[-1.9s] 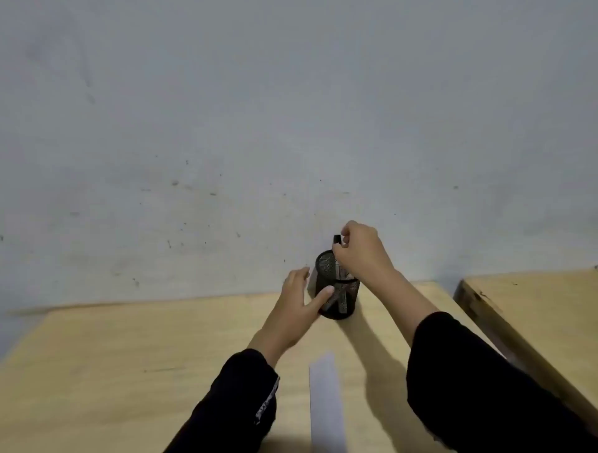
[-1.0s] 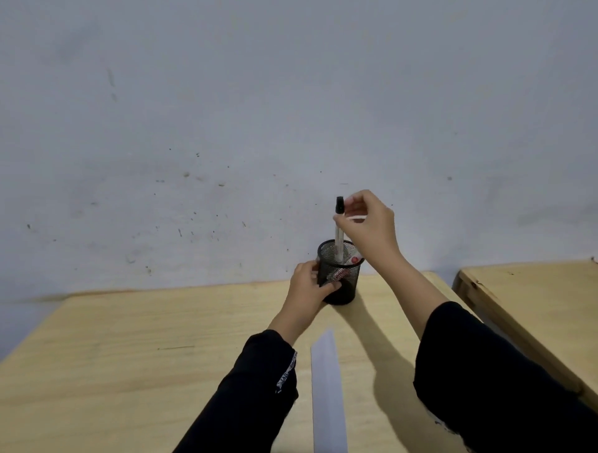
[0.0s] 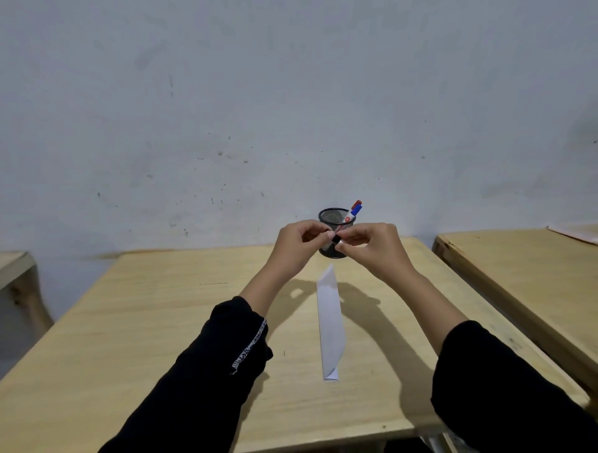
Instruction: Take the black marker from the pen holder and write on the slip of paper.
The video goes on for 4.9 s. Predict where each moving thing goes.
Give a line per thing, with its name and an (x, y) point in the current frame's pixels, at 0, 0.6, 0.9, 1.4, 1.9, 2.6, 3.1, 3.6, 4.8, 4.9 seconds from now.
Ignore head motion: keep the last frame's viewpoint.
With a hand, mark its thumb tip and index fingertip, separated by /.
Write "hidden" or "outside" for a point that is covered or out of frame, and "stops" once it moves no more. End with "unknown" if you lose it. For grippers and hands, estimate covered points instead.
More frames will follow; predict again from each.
black marker: (344, 243) (349, 226) (356, 219) (353, 222) (366, 228) (362, 238) (373, 239) (357, 248) (341, 255) (340, 254)
black marker cap: (335, 239) (307, 230) (316, 223) (310, 230) (268, 284) stops
folded white paper slip: (331, 322) (331, 322) (331, 322) (331, 322) (331, 322) (331, 322) (342, 332) (354, 325) (343, 311) (343, 311)
left hand: (332, 234)/(333, 233) (301, 227)/(309, 232) (309, 220)/(319, 221) (304, 225)/(315, 233) (264, 279)/(263, 287) (310, 293)/(310, 275) (326, 317)/(334, 301) (341, 317)/(338, 295) stops
right hand: (340, 246)/(337, 237) (359, 225)/(361, 223) (348, 214)/(346, 216) (339, 223)/(338, 219) (353, 228)/(351, 225) (350, 238)/(348, 236) (360, 237)/(359, 236) (335, 248)/(343, 246) (318, 268)/(326, 264) (318, 268)/(326, 265)

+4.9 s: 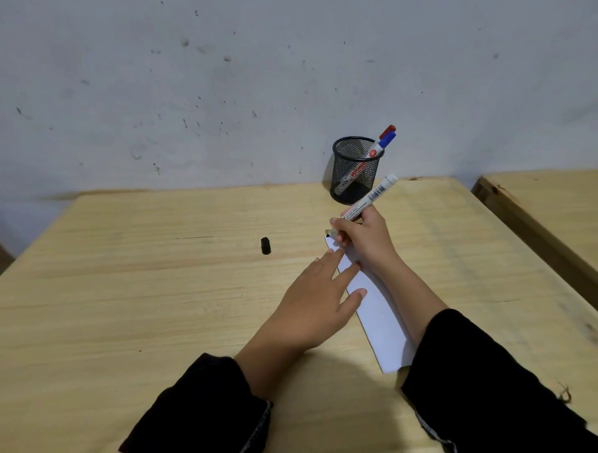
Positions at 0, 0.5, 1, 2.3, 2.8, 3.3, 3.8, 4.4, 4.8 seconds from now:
black marker: (363, 204) (363, 205) (382, 200) (385, 212) (377, 211) (377, 209) (378, 207) (362, 192) (377, 164)
black marker cap: (265, 246) (265, 246) (265, 246) (320, 212) (332, 216) (334, 214) (334, 214) (325, 172) (366, 115)
left hand: (363, 286)/(361, 255) (363, 286)/(361, 256) (363, 284)/(359, 254) (319, 198)/(323, 207) (337, 197)/(322, 208) (332, 205)/(328, 210) (332, 202)/(330, 207) (321, 162)/(315, 161) (374, 98)/(372, 90)
right hand: (331, 221)/(343, 217) (335, 225)/(343, 220) (349, 199)/(358, 201) (359, 204)/(360, 206) (345, 209)/(348, 208) (349, 207)/(357, 204) (348, 206)/(356, 202) (374, 201)/(384, 192) (375, 171)/(381, 157)

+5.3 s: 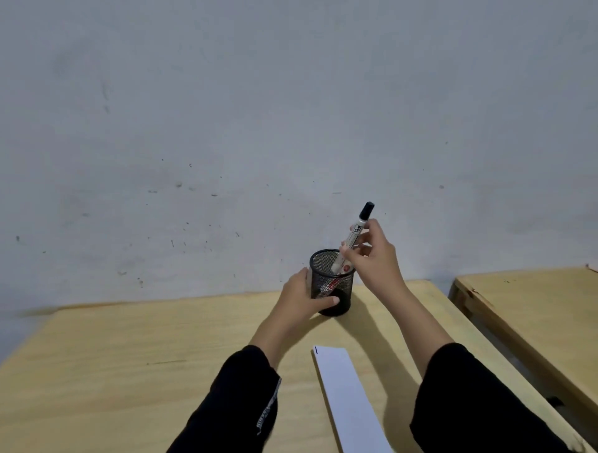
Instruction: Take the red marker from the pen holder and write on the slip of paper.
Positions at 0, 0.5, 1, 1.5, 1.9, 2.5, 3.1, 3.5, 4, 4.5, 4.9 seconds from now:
black marker: (349, 243) (327, 269) (328, 274) stops
black marker cap: (366, 211) (330, 249) stops
red marker: (342, 267) (342, 267) (342, 267) (345, 261) (347, 236) (350, 301) (346, 315) (360, 311) (375, 320) (399, 318) (382, 324)
red marker cap: (357, 248) (357, 248) (357, 248) (357, 235) (363, 203) (340, 301) (307, 311) (297, 322) (316, 332) (273, 350) (249, 360)
left hand: (338, 301)/(325, 281) (344, 293)/(325, 271) (345, 295)/(326, 270) (344, 294)/(326, 271) (330, 296)/(319, 287) (336, 299)/(338, 292) (300, 306)/(303, 305) (288, 322)/(290, 320) (306, 330)/(314, 328) (249, 353)/(249, 354) (252, 364)/(250, 366)
right hand: (342, 246)/(349, 233) (326, 264)/(327, 259) (354, 236)/(362, 233) (346, 243)/(353, 238) (352, 216)/(360, 204) (342, 311)/(334, 298) (341, 335)/(334, 323) (368, 328)/(370, 314) (344, 324)/(340, 320) (364, 321)/(365, 317) (347, 333)/(346, 329)

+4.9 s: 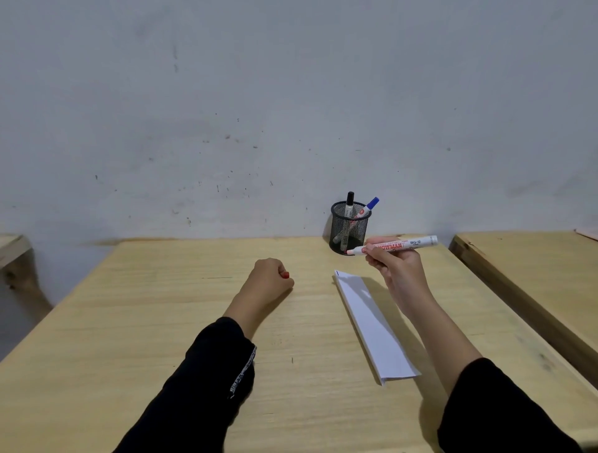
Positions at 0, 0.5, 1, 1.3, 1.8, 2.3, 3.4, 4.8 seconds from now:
red marker: (392, 246) (399, 240) (397, 238) (366, 247) (366, 261) (361, 260) (370, 261) (395, 237)
red marker cap: (285, 276) (286, 277) (288, 278) (288, 278) (288, 278) (288, 278) (288, 278) (341, 236)
left hand: (287, 279)/(285, 281) (337, 263)/(331, 249) (354, 307)/(341, 312) (354, 315)/(348, 298) (356, 320)/(350, 299) (355, 318)/(352, 299) (356, 318)/(350, 297) (333, 235)/(336, 233)
right hand: (366, 248)/(366, 243) (374, 239)/(374, 238) (372, 237)/(373, 234) (344, 248)/(343, 247) (341, 267)/(348, 266) (337, 267)/(344, 267) (342, 262)/(353, 262) (369, 233)/(374, 232)

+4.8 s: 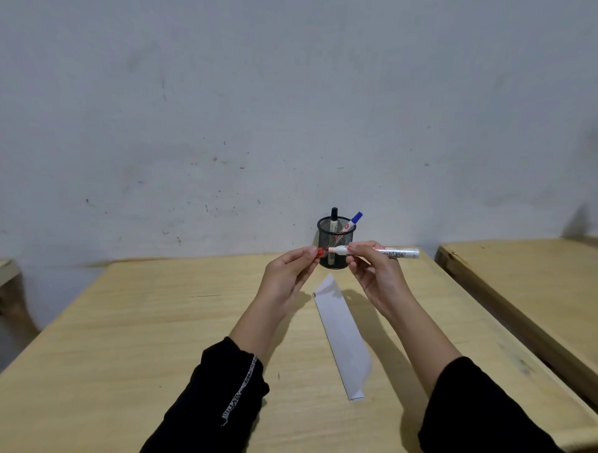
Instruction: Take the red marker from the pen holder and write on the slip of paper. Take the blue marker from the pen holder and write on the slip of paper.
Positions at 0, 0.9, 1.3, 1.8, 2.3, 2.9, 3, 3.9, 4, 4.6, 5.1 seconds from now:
red marker: (373, 251) (372, 237) (346, 234) (377, 205) (347, 215) (343, 231) stops
red marker cap: (320, 252) (330, 240) (329, 204) (400, 182) (355, 192) (347, 207) stops
blue marker: (344, 233) (344, 233) (344, 233) (344, 233) (344, 233) (344, 233) (344, 233) (360, 209) (361, 204) (366, 253) (369, 248)
blue marker cap: (357, 218) (357, 218) (357, 218) (357, 218) (357, 218) (357, 218) (357, 218) (371, 187) (374, 178) (354, 226) (356, 243)
left hand: (315, 251)/(317, 248) (327, 239)/(327, 237) (330, 197)/(326, 189) (328, 235)/(320, 226) (346, 242)/(330, 228) (345, 241)/(329, 227) (345, 241)/(330, 227) (346, 238)/(329, 228) (339, 237)/(326, 229) (344, 219)/(348, 220) (354, 235)/(353, 242)
right hand: (348, 247)/(352, 247) (360, 233)/(361, 229) (351, 252)/(350, 244) (360, 215)/(368, 207) (339, 224)/(346, 220) (355, 203)/(353, 212) (367, 206)/(365, 209) (363, 193)/(372, 186) (367, 185)/(375, 176) (349, 234)/(352, 224) (356, 249)/(350, 240)

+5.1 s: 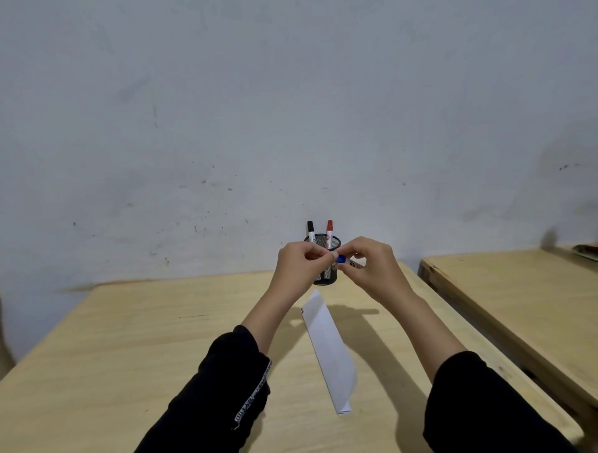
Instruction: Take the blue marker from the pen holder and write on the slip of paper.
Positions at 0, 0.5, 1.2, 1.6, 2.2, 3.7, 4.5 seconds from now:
blue marker: (352, 263) (342, 263) (356, 258) (367, 253) (359, 264) (332, 282) (329, 283)
blue marker cap: (340, 259) (312, 253) (319, 263) (309, 261) (270, 317) (274, 321) (274, 321)
left hand: (337, 251)/(336, 258) (305, 251)/(312, 255) (315, 266)/(318, 258) (301, 261)/(308, 263) (272, 321)/(273, 325) (330, 352)/(323, 325) (331, 349)/(325, 323)
right hand: (341, 265)/(334, 256) (345, 272)/(344, 269) (344, 255)/(341, 260) (354, 253)/(352, 252) (342, 266)/(341, 267) (309, 292)/(316, 292) (307, 296)/(315, 293)

